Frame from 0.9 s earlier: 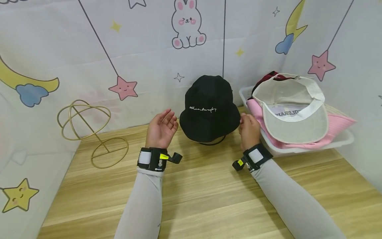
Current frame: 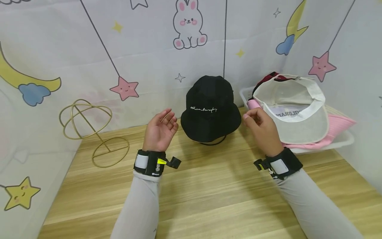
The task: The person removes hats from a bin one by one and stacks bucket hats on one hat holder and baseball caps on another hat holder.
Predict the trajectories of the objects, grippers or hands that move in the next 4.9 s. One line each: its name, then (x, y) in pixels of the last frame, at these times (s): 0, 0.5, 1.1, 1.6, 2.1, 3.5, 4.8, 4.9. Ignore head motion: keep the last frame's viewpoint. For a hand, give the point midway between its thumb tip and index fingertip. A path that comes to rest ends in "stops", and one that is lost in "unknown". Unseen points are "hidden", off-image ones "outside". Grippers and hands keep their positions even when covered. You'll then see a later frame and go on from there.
white COLORADO baseball cap: (292, 108) (292, 108) (292, 108) (292, 108) (292, 108) (293, 106) (294, 99) (294, 99)
left hand: (164, 110) (155, 117) (143, 129) (139, 130) stops
right hand: (240, 116) (251, 115) (266, 108) (263, 113) (262, 116) (263, 116) (275, 106) (276, 105)

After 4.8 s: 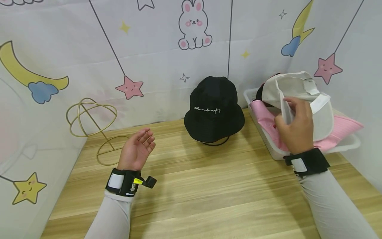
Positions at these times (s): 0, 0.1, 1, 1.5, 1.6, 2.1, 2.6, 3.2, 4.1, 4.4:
white COLORADO baseball cap: (299, 101) (299, 100) (290, 93) (284, 91) (279, 92) (267, 98) (270, 97) (275, 96) (277, 93) (268, 95)
left hand: (144, 129) (144, 129) (145, 129) (146, 129) (146, 129) (146, 129) (146, 130) (149, 130) (160, 132) (166, 135)
right hand: (279, 107) (280, 107) (289, 102) (287, 103) (285, 103) (273, 108) (283, 107) (293, 105) (306, 107) (300, 110)

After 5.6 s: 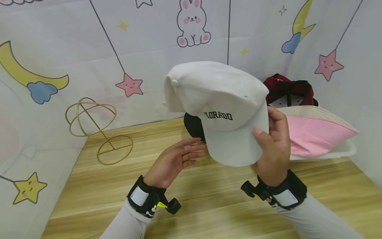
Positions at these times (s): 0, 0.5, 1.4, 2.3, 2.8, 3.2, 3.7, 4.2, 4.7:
white COLORADO baseball cap: (220, 110) (211, 109) (191, 100) (175, 99) (155, 93) (138, 89) (112, 84) (95, 83) (76, 81)
left hand: (191, 141) (190, 142) (174, 137) (147, 122) (128, 116) (115, 111) (92, 106) (80, 106) (63, 106)
right hand: (255, 117) (245, 116) (225, 109) (201, 111) (182, 110) (174, 113) (163, 124) (162, 132) (159, 136)

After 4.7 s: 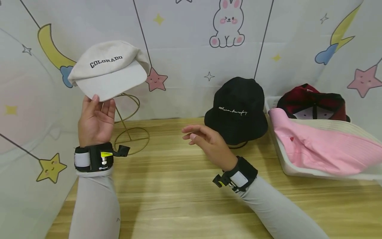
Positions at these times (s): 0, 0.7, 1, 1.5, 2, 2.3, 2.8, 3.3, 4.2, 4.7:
white COLORADO baseball cap: (110, 70) (111, 66) (111, 65) (111, 56) (93, 54) (93, 62) (99, 72) (105, 85) (114, 99) (120, 105)
left hand: (96, 94) (97, 89) (96, 87) (98, 86) (88, 87) (85, 90) (87, 97) (92, 106) (106, 120) (119, 126)
right hand: (184, 133) (157, 98) (143, 77) (139, 66) (129, 65) (125, 74) (129, 84) (134, 90) (144, 101) (150, 108)

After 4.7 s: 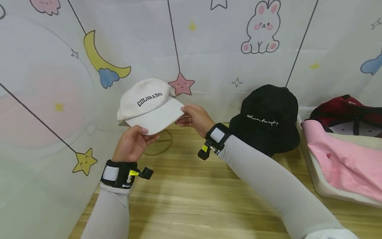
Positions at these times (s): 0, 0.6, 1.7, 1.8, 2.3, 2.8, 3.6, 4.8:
white COLORADO baseball cap: (149, 106) (155, 114) (154, 122) (154, 122) (152, 123) (152, 123) (147, 121) (147, 121)
left hand: (147, 125) (154, 136) (150, 135) (150, 136) (145, 134) (140, 134) (131, 137) (104, 129)
right hand: (177, 110) (182, 120) (179, 139) (179, 140) (178, 144) stops

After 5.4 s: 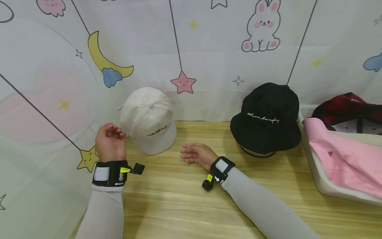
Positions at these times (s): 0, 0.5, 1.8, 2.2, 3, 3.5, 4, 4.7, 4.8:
left hand: (110, 124) (118, 123) (139, 125) (154, 127) (182, 130) (186, 131) (188, 132) stops
right hand: (183, 146) (185, 149) (208, 161) (222, 163) (247, 156) (260, 148) (285, 133) (313, 120) (317, 118)

